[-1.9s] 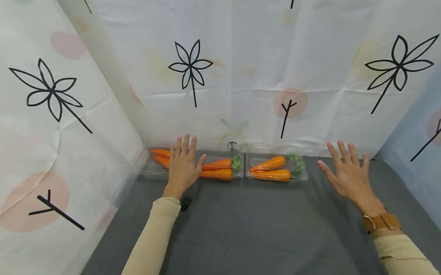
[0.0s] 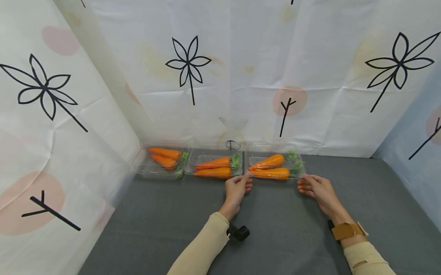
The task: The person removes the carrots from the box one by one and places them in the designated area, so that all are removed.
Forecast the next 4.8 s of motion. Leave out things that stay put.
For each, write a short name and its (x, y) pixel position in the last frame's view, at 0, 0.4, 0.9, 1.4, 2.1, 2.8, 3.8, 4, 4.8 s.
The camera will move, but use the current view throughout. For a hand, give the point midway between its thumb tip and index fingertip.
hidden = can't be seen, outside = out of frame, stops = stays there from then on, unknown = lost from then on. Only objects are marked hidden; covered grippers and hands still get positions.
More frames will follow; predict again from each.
clear plastic clamshell box: (276, 163) (276, 164) (279, 173) (280, 181) (280, 181) (279, 181) (279, 177) stops
orange toy carrot with green leaves: (273, 173) (274, 175) (278, 185) (280, 193) (281, 186) stops
orange toy carrot with green leaves: (270, 162) (271, 163) (274, 173) (274, 180) stops
left hand: (249, 175) (251, 176) (254, 188) (253, 199) (253, 191) stops
right hand: (302, 176) (303, 177) (308, 189) (311, 198) (313, 202) (314, 199) (311, 148) (310, 139) (305, 120)

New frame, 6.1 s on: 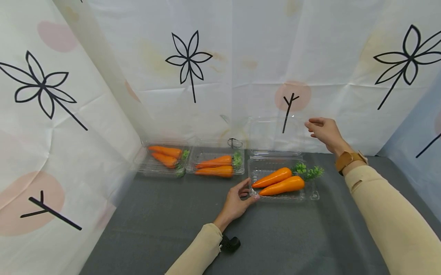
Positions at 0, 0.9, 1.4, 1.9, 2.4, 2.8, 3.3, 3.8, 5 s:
orange toy carrot with green leaves: (286, 186) (286, 186) (282, 189) (279, 190) (280, 187) (286, 178) (316, 165) (350, 169) (349, 178)
right hand: (308, 120) (288, 174) (284, 192) (281, 193) (281, 189) (288, 180) (319, 168) (352, 170) (352, 179)

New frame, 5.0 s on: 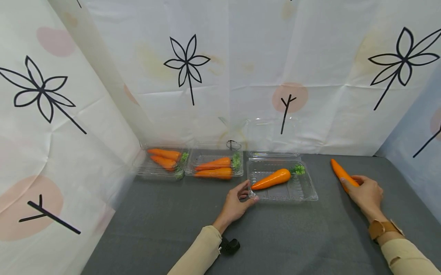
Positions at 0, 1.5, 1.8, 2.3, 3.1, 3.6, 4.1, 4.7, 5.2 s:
orange toy carrot with green leaves: (274, 179) (274, 179) (274, 179) (273, 180) (274, 185) (275, 184) (281, 169) (310, 154) (328, 169)
right hand: (350, 180) (289, 172) (279, 177) (277, 181) (278, 185) (278, 185) (284, 172) (313, 159) (331, 170)

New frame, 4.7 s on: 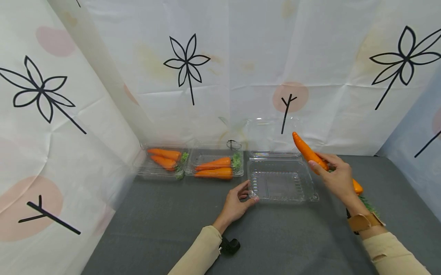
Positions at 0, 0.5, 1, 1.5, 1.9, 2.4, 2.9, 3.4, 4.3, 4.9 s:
orange toy carrot with green leaves: (311, 154) (329, 169) (329, 176) stops
right hand: (314, 159) (332, 170) (331, 178) (331, 178) (329, 176) (319, 170) (285, 176) (253, 177) (240, 174) (239, 177)

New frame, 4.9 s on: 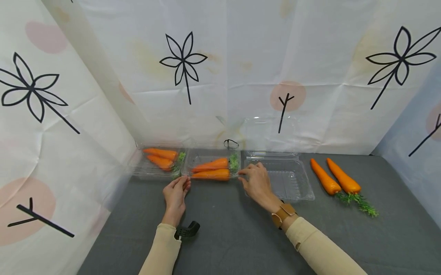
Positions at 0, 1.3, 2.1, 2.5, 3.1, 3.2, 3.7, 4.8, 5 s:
clear plastic clamshell box: (212, 164) (211, 179) (211, 179) (211, 179) (211, 177) stops
orange toy carrot with green leaves: (214, 175) (212, 194) stops
orange toy carrot with green leaves: (214, 165) (211, 182) stops
left hand: (184, 175) (178, 194) stops
right hand: (237, 177) (238, 200) (236, 198) (235, 196) (236, 168) (236, 158) (235, 127) (239, 127) (237, 130)

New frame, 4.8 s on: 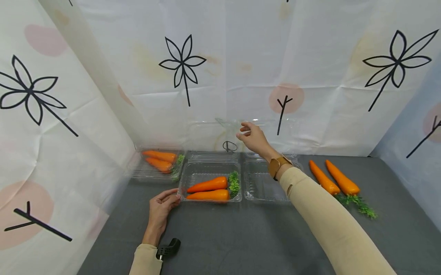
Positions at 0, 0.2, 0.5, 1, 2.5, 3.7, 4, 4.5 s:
orange toy carrot with green leaves: (212, 196) (212, 196) (212, 196) (209, 196) (208, 195) (206, 178) (215, 169) (281, 162)
right hand: (238, 129) (236, 132) (223, 157) (211, 193) (213, 193) (208, 181) (219, 173) (284, 167)

